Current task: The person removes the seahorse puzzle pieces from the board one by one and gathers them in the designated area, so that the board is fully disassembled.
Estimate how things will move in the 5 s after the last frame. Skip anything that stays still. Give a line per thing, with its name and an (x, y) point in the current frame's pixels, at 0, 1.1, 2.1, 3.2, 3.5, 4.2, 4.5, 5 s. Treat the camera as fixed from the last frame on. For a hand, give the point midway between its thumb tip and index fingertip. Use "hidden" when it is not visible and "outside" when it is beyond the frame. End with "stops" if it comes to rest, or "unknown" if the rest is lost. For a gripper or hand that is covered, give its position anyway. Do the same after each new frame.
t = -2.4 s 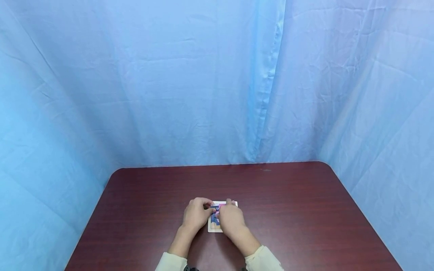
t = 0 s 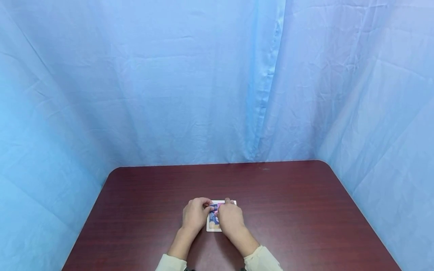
blue and green corner puzzle piece: (213, 206) (206, 194) (191, 203) (179, 205) stops
left hand: (216, 205) (210, 193) (194, 198) (182, 200) (180, 200) (189, 201) (202, 204) (212, 212)

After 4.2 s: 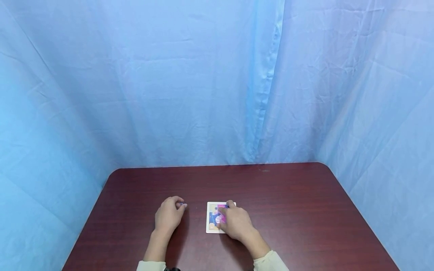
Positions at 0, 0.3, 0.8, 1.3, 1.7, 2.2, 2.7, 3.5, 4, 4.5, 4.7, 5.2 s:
blue and white edge puzzle piece: (213, 218) (213, 218) (213, 218) (213, 218) (214, 218) (214, 217) (213, 217) (210, 220) (207, 211) (203, 210) (201, 211) (197, 211)
left hand: (189, 202) (202, 205) (212, 213) (215, 215) (215, 216) (215, 216) (215, 217) (215, 220) (210, 211) (208, 208) (207, 209) (201, 208)

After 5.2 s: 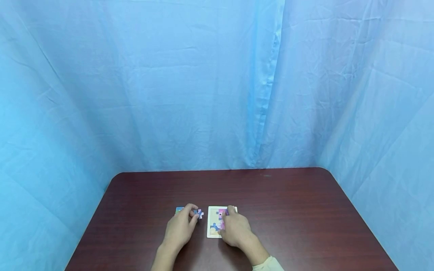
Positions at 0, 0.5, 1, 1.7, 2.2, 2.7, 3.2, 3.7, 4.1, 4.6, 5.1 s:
blue and white edge puzzle piece: (198, 214) (194, 216) (186, 218) (179, 225) (178, 227) stops
left hand: (202, 211) (198, 211) (190, 212) (181, 218) (180, 223) (179, 223) (186, 219) (199, 219) (205, 222) (213, 224) (217, 224)

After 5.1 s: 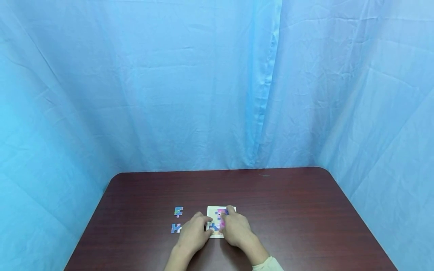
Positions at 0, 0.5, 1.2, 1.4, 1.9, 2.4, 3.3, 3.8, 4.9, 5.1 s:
blue and sandy yellow corner puzzle piece: (214, 230) (214, 229) (214, 229) (214, 230) (214, 230) (214, 229) (214, 228) (210, 230) (199, 232) (196, 233)
left hand: (216, 224) (217, 224) (217, 226) (217, 226) (216, 226) (216, 226) (219, 225) (216, 224) (202, 228) (199, 229)

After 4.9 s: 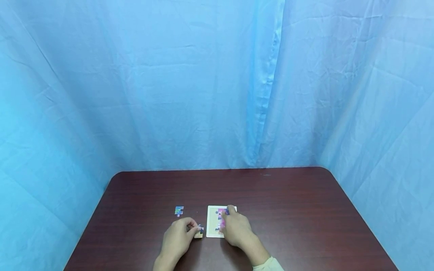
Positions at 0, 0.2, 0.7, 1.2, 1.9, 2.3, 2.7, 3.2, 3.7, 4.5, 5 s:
blue and sandy yellow corner puzzle piece: (199, 232) (196, 233) (189, 236) (181, 239) (175, 243) (175, 244) stops
left hand: (202, 228) (200, 228) (192, 230) (183, 234) (177, 238) (176, 239) (177, 239) (177, 238) (188, 233) (215, 233) (221, 231)

